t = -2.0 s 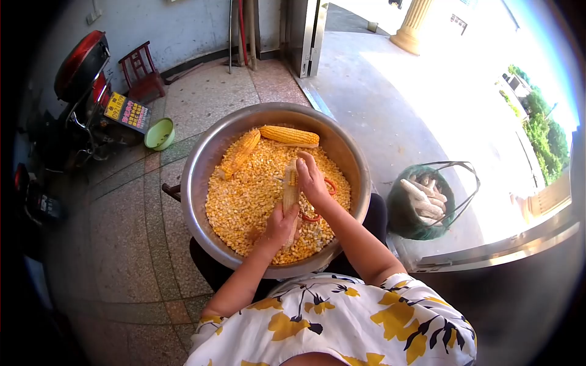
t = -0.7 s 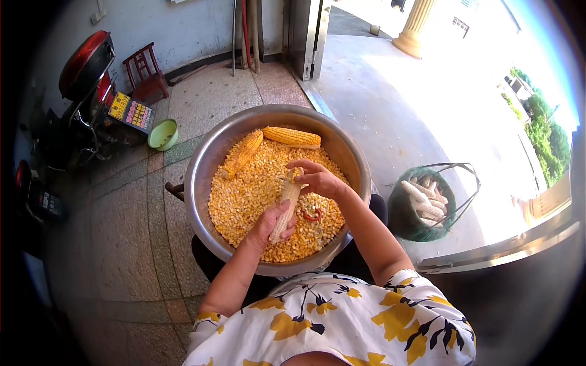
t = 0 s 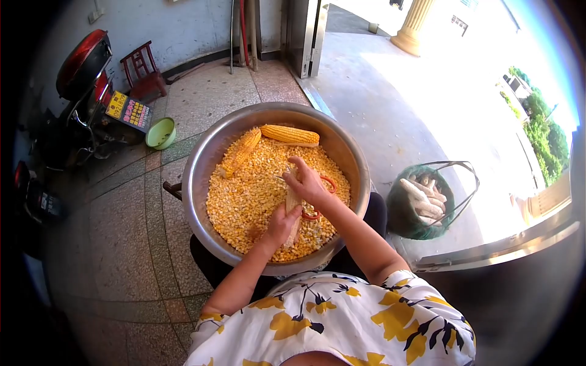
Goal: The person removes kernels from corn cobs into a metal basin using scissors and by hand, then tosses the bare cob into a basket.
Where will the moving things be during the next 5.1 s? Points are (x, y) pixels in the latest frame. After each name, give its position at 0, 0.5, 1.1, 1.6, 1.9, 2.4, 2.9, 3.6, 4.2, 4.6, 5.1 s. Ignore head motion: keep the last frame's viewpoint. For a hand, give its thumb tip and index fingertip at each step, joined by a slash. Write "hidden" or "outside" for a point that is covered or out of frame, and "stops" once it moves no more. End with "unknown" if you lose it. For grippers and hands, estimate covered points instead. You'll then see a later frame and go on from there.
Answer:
pale shelled corn cob: (292, 207) (284, 202) (404, 153) hidden hidden hidden hidden hidden hidden hidden hidden
red-handled scissors: (309, 199) (309, 199) (309, 199) (309, 199) (302, 182) (322, 176) (311, 178) (300, 215) (293, 219) (292, 221) (292, 225)
yellow corn cob: (241, 152) (241, 152) (241, 152) (241, 152) (241, 152) (244, 148) (242, 167) (248, 187) (241, 194) stops
left hand: (299, 206)/(300, 208) (277, 197)/(293, 209) (278, 185)/(300, 195) (233, 170)/(238, 172) (224, 161)/(222, 160) (247, 155)/(235, 143) (236, 152)/(253, 157) (234, 172)/(248, 174) (224, 181)/(236, 180) (227, 180)/(240, 180) (231, 182)/(240, 181)
right hand: (288, 172)/(290, 165) (307, 157)/(298, 155) (403, 171)/(409, 166) (384, 171)/(380, 165) (312, 204)/(309, 169) (329, 170)/(318, 168) (320, 170)/(300, 176) (295, 221)/(296, 211) (298, 224)/(294, 209) (298, 228)/(294, 213) (296, 231)/(297, 221)

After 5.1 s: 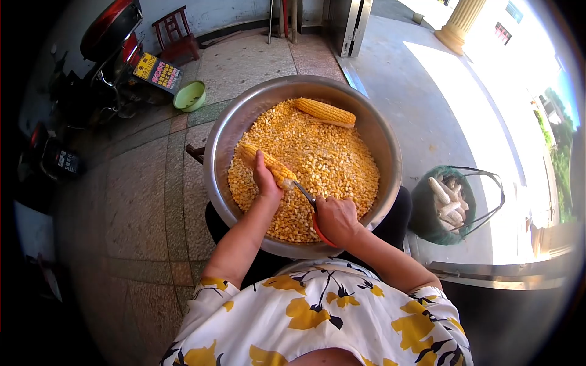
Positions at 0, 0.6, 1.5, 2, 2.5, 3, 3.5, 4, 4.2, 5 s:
red-handled scissors: (315, 207) (324, 208) (312, 204) (319, 205) (318, 203) (321, 190) (315, 198) (306, 190) (321, 184) (306, 182)
yellow corn cob: (267, 165) (268, 163) (271, 163) (280, 162) (280, 160) (282, 162) (280, 159) (280, 162) (284, 162) (285, 161)
left hand: (257, 153)/(267, 153) (259, 150)/(270, 151) (267, 149)/(270, 153) (270, 149)/(282, 150) (266, 151)/(278, 151) (265, 150)/(282, 150) (270, 150)/(282, 151) (269, 151)/(275, 153) (271, 151)/(278, 154) (277, 151)/(277, 152)
right hand: (318, 214)/(322, 204) (326, 211)/(330, 207) (314, 210)/(320, 208) (317, 209)/(322, 206) (319, 208)/(326, 205) (318, 199)/(312, 201) (320, 202)/(324, 199) (309, 189)/(314, 189) (318, 191)/(315, 195) (310, 188)/(314, 190)

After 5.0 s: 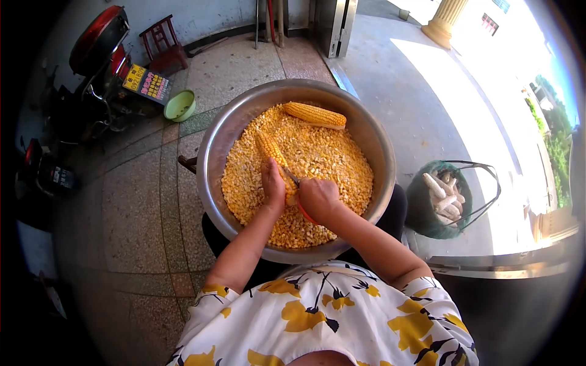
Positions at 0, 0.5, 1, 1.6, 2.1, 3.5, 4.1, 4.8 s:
red-handled scissors: (299, 188) (320, 176) (312, 192) (308, 189) (319, 174) (325, 172) (309, 173) (327, 169)
yellow corn cob: (277, 167) (281, 169) (276, 167) (279, 167) (283, 170) stops
left hand: (268, 158)/(269, 158) (268, 157)/(288, 163) (270, 158)/(278, 158) (271, 160)/(277, 158) (273, 161)/(288, 166) (280, 160)/(293, 165) (285, 162)/(292, 162) (275, 159)/(294, 164)
right hand: (304, 193)/(308, 195) (317, 180)/(311, 185) (313, 194)/(317, 193) (313, 191)/(317, 194) (317, 183)/(315, 186) (321, 175)/(314, 177) (311, 179)/(316, 181) (320, 174)/(312, 176)

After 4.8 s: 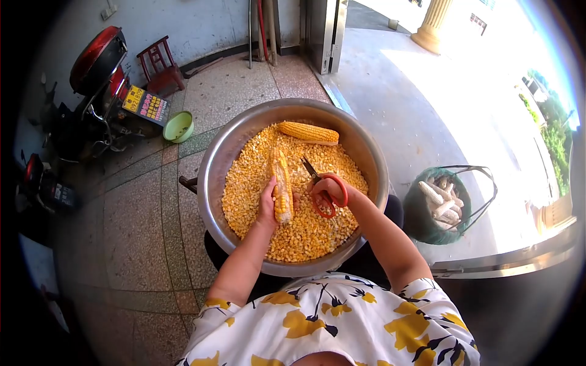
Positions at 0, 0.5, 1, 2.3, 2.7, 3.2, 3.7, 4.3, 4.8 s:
red-handled scissors: (320, 185) (308, 186) (306, 190) (320, 184) (323, 177) (335, 195) stops
yellow corn cob: (282, 186) (287, 189) (289, 189) (294, 190) (287, 193) (292, 195) (305, 205) (301, 201) (305, 213)
left hand: (271, 177)/(289, 182) (288, 182)/(291, 179) (289, 183)/(288, 178) (294, 188)/(295, 184) (282, 182)/(294, 184) (282, 198)/(299, 187) (306, 201)/(313, 199) (298, 197)/(311, 198) (304, 208)/(315, 211)
right hand: (314, 190)/(307, 192) (308, 195)/(316, 195) (308, 195)/(315, 196) (320, 189)/(324, 186) (324, 176)/(331, 179) (333, 156)/(323, 148) (314, 163)/(309, 163) (318, 166)/(310, 157) (319, 178)/(313, 180)

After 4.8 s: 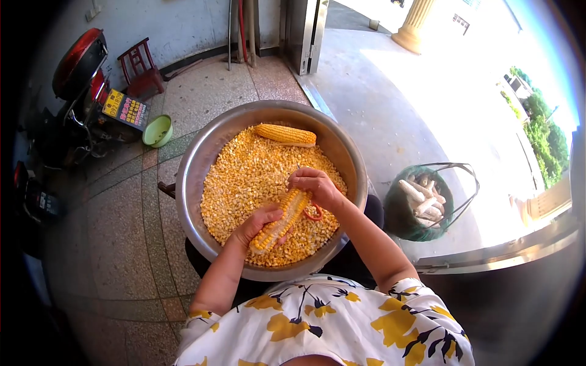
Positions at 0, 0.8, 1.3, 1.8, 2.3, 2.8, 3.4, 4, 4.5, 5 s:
yellow corn cob: (282, 217) (286, 213) (283, 214) (283, 214) (280, 209) (280, 211) (252, 192) (250, 199) (247, 193) (251, 207)
left hand: (281, 212)/(293, 215) (289, 209)/(294, 204) (284, 207)/(292, 209) (282, 204)/(294, 207) (275, 198)/(291, 204) (277, 199)/(295, 206) (211, 178)/(234, 169) (214, 179)/(233, 180) (212, 174)/(228, 175) (207, 179)/(225, 183)
right hand: (295, 182)/(290, 184) (295, 170)/(289, 173) (299, 169)/(290, 170) (301, 170)/(291, 172) (295, 174)/(288, 167) (287, 177)/(287, 166) (271, 213)/(277, 190) (263, 227)/(269, 204) (259, 225)/(264, 201) (276, 233)/(274, 206)

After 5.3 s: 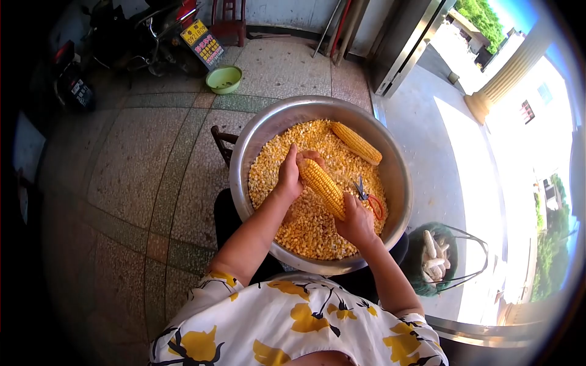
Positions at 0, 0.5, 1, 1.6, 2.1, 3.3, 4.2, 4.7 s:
yellow corn cob: (323, 188) (326, 200) (328, 196) (337, 207) (333, 199) (328, 202) (333, 194) (340, 199)
left hand: (294, 145)/(314, 155) (307, 155)/(314, 156) (304, 151)/(318, 161) (321, 163)/(330, 168) (318, 161)/(326, 163) (303, 156)/(311, 159) (308, 155)/(322, 159) (317, 174)/(329, 170)
right hand: (339, 217)/(345, 194) (330, 235)/(335, 208) (334, 228)/(346, 206) (338, 245)/(332, 226) (325, 234)/(333, 214) (348, 231)/(352, 207) (331, 231)/(336, 206) (342, 235)/(343, 214)

